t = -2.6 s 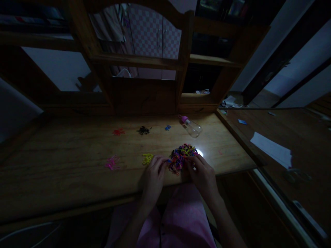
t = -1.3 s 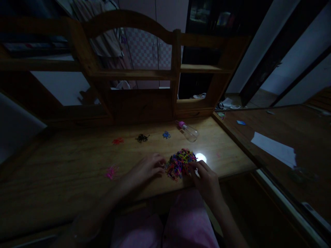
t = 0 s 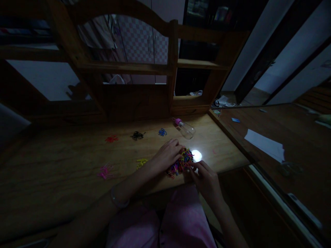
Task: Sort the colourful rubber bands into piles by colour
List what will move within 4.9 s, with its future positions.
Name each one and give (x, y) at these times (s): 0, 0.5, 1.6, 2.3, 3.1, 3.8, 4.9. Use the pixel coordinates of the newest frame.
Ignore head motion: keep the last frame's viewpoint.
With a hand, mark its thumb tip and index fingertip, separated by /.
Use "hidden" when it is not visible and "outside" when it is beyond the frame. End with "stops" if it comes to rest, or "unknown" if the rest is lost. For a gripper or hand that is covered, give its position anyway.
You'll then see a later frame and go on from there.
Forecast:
mixed heap of colourful rubber bands: (181, 162) (181, 162) (181, 162) (181, 162) (181, 162) (181, 162) (175, 157)
left hand: (183, 155)/(183, 153) (181, 146)/(180, 147) (154, 177)/(155, 173) (140, 175)/(142, 175) (117, 190)/(119, 186) (154, 174)/(158, 173) (173, 169)/(171, 159)
right hand: (191, 169)/(189, 166) (193, 168)/(190, 165) (185, 167)/(182, 165) (181, 168)/(178, 165) (120, 132)/(121, 131) (181, 170)/(176, 168) (178, 165)/(177, 164)

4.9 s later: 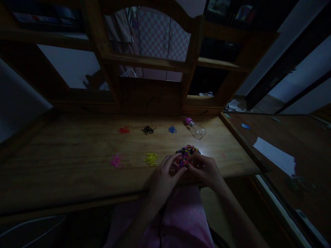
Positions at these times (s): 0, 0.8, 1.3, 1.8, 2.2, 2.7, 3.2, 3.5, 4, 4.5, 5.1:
pink rubber band: hidden (187, 162) (190, 160) (193, 157) (195, 157) (194, 157) (194, 155) (194, 156) (187, 154) hidden hidden
left hand: (184, 167)/(182, 157) (185, 165)/(187, 163) (177, 161)/(177, 159) (175, 163)/(176, 161) (174, 162)/(174, 160) (174, 162)/(175, 158) (169, 159)/(171, 156) (156, 160)/(157, 159) (138, 163)/(142, 159) (136, 170)/(139, 174) (137, 171)/(141, 174)
right hand: (188, 164)/(187, 163) (186, 166)/(186, 163) (189, 161)/(190, 162) (192, 158)/(193, 159) (195, 158)/(196, 159) (194, 157)/(196, 158) (193, 156)/(195, 158) (193, 157)/(194, 159) (186, 155)/(187, 156) (125, 131)/(128, 129) (127, 141)/(124, 140)

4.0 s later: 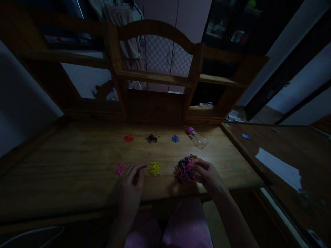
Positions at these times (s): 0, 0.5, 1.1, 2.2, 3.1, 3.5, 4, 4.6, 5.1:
blue rubber band: hidden hidden hidden hidden (183, 162) (162, 161) (177, 137) hidden hidden
left hand: (143, 172)/(147, 169) (141, 180)/(144, 184) (142, 181)/(146, 184) (183, 164)/(188, 161) (183, 160)/(184, 159) (162, 160)/(162, 160) (178, 137)/(180, 137) (201, 171)/(204, 170) (198, 167)/(198, 167)
right hand: (191, 165)/(192, 167) (131, 140)/(134, 138) (133, 150)/(131, 149) (218, 166)/(215, 167) (219, 167)/(215, 168) (219, 166)/(215, 168) (217, 167)/(213, 168) (209, 179)/(209, 175) (210, 175)/(210, 175)

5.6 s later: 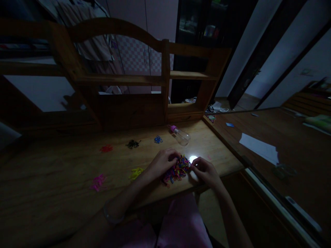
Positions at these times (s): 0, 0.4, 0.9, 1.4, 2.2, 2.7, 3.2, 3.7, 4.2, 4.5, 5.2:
blue rubber band: hidden (189, 166) (188, 167) (174, 146) (152, 144) (152, 144) (152, 144) (152, 144) (152, 144) (152, 144) hidden
pink rubber band: hidden hidden hidden hidden hidden (177, 151) (177, 152) (170, 150) (161, 155) (162, 150) (156, 138)
left hand: (178, 159)/(182, 158) (177, 159)/(176, 158) (163, 139)/(164, 138) (164, 173)/(168, 174) (153, 188)/(157, 185) (152, 189)/(156, 186) stops
right hand: (192, 167)/(193, 167) (191, 167)/(191, 163) (191, 167)/(193, 166) (179, 146)/(178, 146) (181, 155)/(173, 155) (180, 152)/(179, 151) (181, 153)/(179, 152) (174, 150)/(171, 150) (164, 157)/(163, 157) (164, 153)/(163, 151) (158, 138)/(158, 137)

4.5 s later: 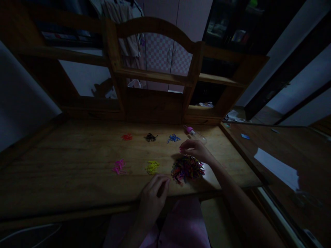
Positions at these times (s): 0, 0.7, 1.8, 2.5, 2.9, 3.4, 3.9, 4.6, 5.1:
pink rubber band: (180, 149) (174, 136) (173, 136) (128, 158) (115, 167) hidden hidden hidden hidden
left hand: (168, 183)/(171, 182) (167, 182)/(171, 181) (167, 182)/(170, 182) (165, 183)/(169, 181) (164, 184)/(169, 181) (165, 183)/(169, 182) (171, 165)/(181, 157) (176, 160)/(176, 161) (176, 162)/(178, 162)
right hand: (182, 151)/(181, 149) (175, 136)/(175, 135) (176, 138)/(175, 136) (134, 158)/(132, 155) (120, 166)/(118, 162) (161, 134)/(163, 133) (216, 158)/(213, 159) stops

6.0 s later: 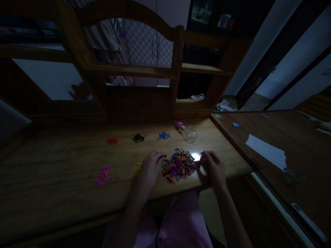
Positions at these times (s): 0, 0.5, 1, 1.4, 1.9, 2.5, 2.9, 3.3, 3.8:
small bunch of black rubber bands: hidden hidden (160, 149) (153, 150) (131, 135) (138, 138) stops
left hand: (164, 157)/(167, 158) (161, 161)/(165, 161) (159, 151)/(163, 145) (149, 149)/(153, 146) (128, 128)/(135, 126) (169, 166)/(172, 167) (166, 173)/(166, 176) (165, 172)/(165, 174) (166, 172)/(168, 172)

